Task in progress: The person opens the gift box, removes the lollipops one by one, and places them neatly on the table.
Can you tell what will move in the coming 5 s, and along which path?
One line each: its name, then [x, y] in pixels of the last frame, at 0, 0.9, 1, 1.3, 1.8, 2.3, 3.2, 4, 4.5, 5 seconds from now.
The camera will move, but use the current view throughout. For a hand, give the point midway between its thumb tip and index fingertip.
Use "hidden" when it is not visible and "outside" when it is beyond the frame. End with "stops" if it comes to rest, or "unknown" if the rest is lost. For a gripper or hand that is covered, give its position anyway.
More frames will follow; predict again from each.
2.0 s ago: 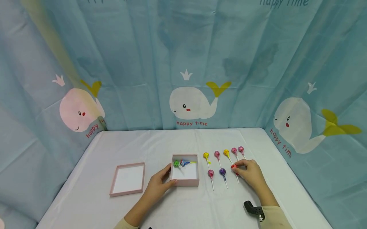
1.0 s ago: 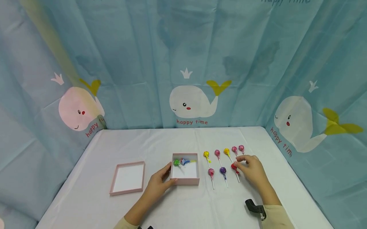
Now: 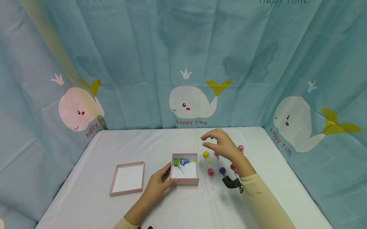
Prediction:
green lollipop: [177, 163] [177, 163] [177, 163] [177, 163] [177, 164] [177, 164] [177, 165] [183, 152] [193, 150] [207, 151]
right hand: [199, 143] [174, 155] [174, 156] [173, 160] [171, 166] [171, 167] [170, 165] [178, 152] [188, 149] [204, 151]

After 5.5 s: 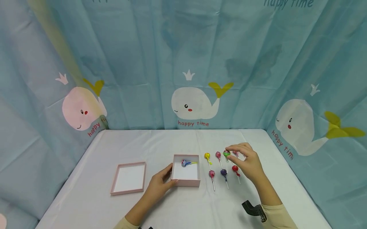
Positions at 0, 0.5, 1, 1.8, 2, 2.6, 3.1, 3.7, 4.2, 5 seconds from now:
green lollipop: [227, 154] [241, 158] [245, 164] [244, 168] stops
right hand: [224, 154] [239, 157] [242, 163] [241, 167] [241, 167] [241, 167] [242, 165] [234, 155] [203, 150] [183, 162]

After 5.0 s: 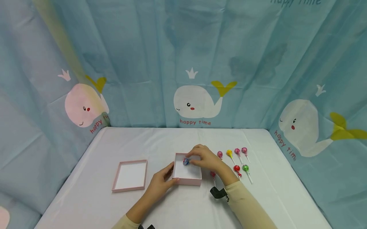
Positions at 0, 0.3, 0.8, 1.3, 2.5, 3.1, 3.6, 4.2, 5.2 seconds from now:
blue lollipop with yellow stick: [186, 162] [186, 163] [186, 168] [194, 177] [192, 173] [185, 165] [186, 160] [200, 155] [245, 154]
right hand: [184, 161] [182, 164] [181, 166] [182, 169] [186, 177] [180, 169] [181, 162] [195, 156] [242, 153]

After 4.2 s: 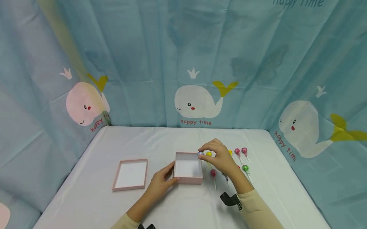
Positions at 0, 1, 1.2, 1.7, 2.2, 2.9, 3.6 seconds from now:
blue lollipop with yellow stick: [201, 155] [245, 154] [252, 154] [258, 158] [255, 163] [253, 167] [253, 167]
right hand: [195, 156] [243, 153] [249, 154] [255, 156] [252, 162] [250, 164] [250, 164]

